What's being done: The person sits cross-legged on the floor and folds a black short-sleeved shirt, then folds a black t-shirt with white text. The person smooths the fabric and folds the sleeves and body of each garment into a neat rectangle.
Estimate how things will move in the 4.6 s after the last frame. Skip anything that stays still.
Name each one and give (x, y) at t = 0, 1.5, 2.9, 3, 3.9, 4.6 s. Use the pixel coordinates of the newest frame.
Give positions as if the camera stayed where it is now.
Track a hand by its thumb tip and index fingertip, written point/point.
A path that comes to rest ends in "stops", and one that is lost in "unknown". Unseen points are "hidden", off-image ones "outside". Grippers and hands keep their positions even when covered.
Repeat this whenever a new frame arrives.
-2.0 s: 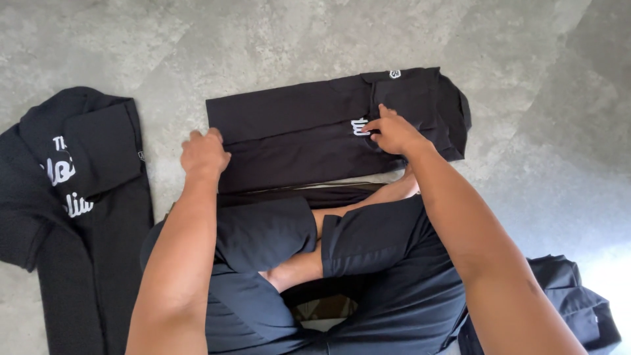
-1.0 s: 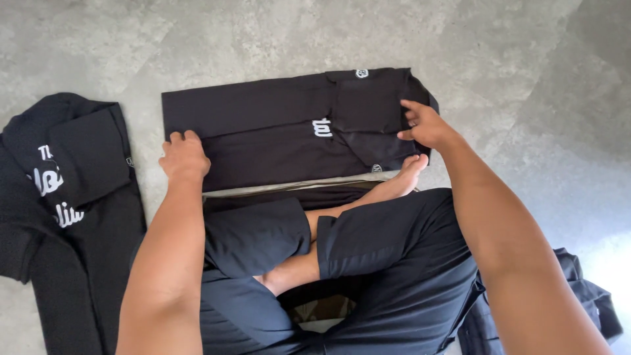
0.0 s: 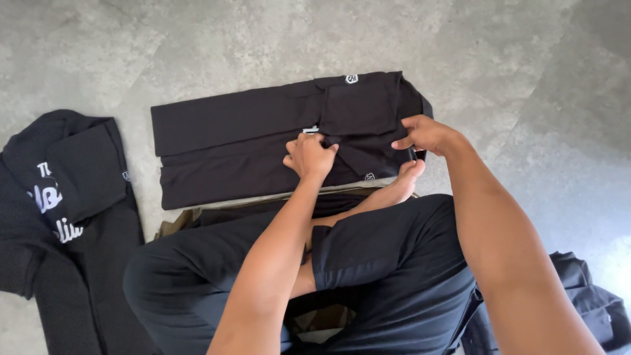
black short-sleeved shirt with white sleeve badges: (292, 141) (287, 136) (259, 134) stops
left hand: (335, 148)/(323, 143) (325, 139)/(319, 137) (289, 128)/(284, 120) (288, 128)/(284, 122) (288, 124)/(283, 123) (289, 125)/(283, 116)
right hand: (397, 146)/(395, 134) (395, 125)/(398, 113) (386, 136)/(386, 121) (386, 131)/(388, 121) (315, 130)/(316, 101) (310, 157)/(317, 103)

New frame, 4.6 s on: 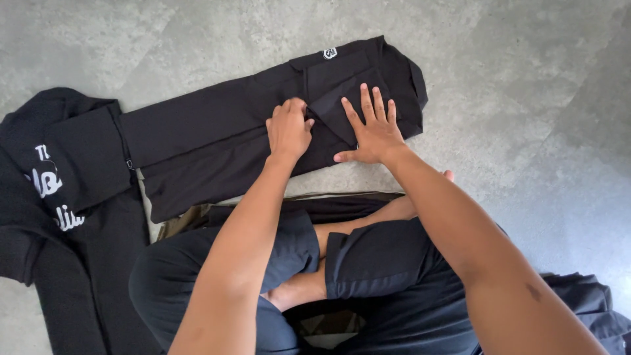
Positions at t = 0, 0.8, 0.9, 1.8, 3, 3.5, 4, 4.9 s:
black short-sleeved shirt with white sleeve badges: (276, 129) (270, 125) (271, 124) (272, 125) (315, 111) (314, 108) (316, 109) (320, 129)
left hand: (310, 122)/(304, 112) (353, 173)/(340, 132) (353, 174)/(340, 132) (343, 173)/(336, 130) (225, 134)/(222, 132) (220, 136)/(216, 135) (223, 145)/(216, 142) (233, 144)/(226, 135)
right hand: (332, 159)/(343, 100) (400, 115)/(405, 108) (407, 132)/(410, 122) (327, 138)/(327, 98) (365, 147)/(378, 99) (351, 146)/(368, 88) (324, 143)/(329, 108) (367, 102)/(375, 79)

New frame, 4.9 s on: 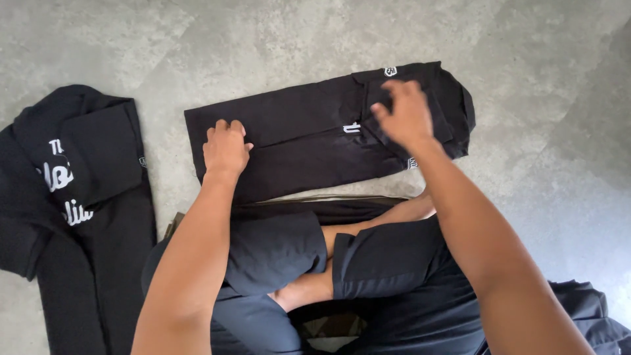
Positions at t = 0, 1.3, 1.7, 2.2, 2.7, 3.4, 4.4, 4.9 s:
black short-sleeved shirt with white sleeve badges: (330, 133) (325, 133) (325, 132) (324, 133) (327, 133) (330, 141) (313, 148) (311, 147)
left hand: (247, 145)/(240, 136) (263, 113)/(267, 112) (264, 100)/(266, 103) (255, 138)/(260, 131) (235, 144)/(238, 139) (228, 164)/(227, 160) (198, 166)/(205, 163) (223, 165)/(205, 161)
right hand: (377, 109)/(385, 88) (429, 64)/(449, 55) (407, 84)/(426, 37) (427, 71)/(420, 65) (425, 97)/(421, 87) (436, 132)/(429, 121) (419, 123)/(428, 114) (422, 123)/(425, 118)

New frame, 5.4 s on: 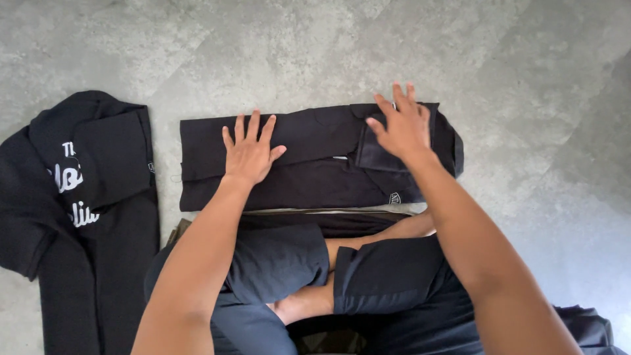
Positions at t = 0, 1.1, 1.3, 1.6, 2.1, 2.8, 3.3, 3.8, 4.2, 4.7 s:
black short-sleeved shirt with white sleeve badges: (319, 159) (323, 159) (323, 159) (323, 159) (323, 159) (323, 159) (323, 159) (323, 159) (323, 159) (398, 159)
left hand: (283, 144)/(272, 119) (318, 149)/(292, 109) (369, 150)/(354, 107) (353, 145)/(342, 107) (235, 144)/(210, 117) (236, 142)/(210, 116) (231, 143)/(191, 126) (205, 141)/(164, 141) (255, 180)/(232, 176) (281, 177)/(257, 167)
right hand: (371, 120)/(377, 98) (354, 132)/(368, 103) (355, 132)/(369, 101) (356, 131)/(370, 100) (358, 133)/(378, 101) (393, 115)/(417, 100) (357, 136)/(378, 105) (347, 178)/(354, 159) (404, 163)/(409, 151) (302, 202)/(307, 166)

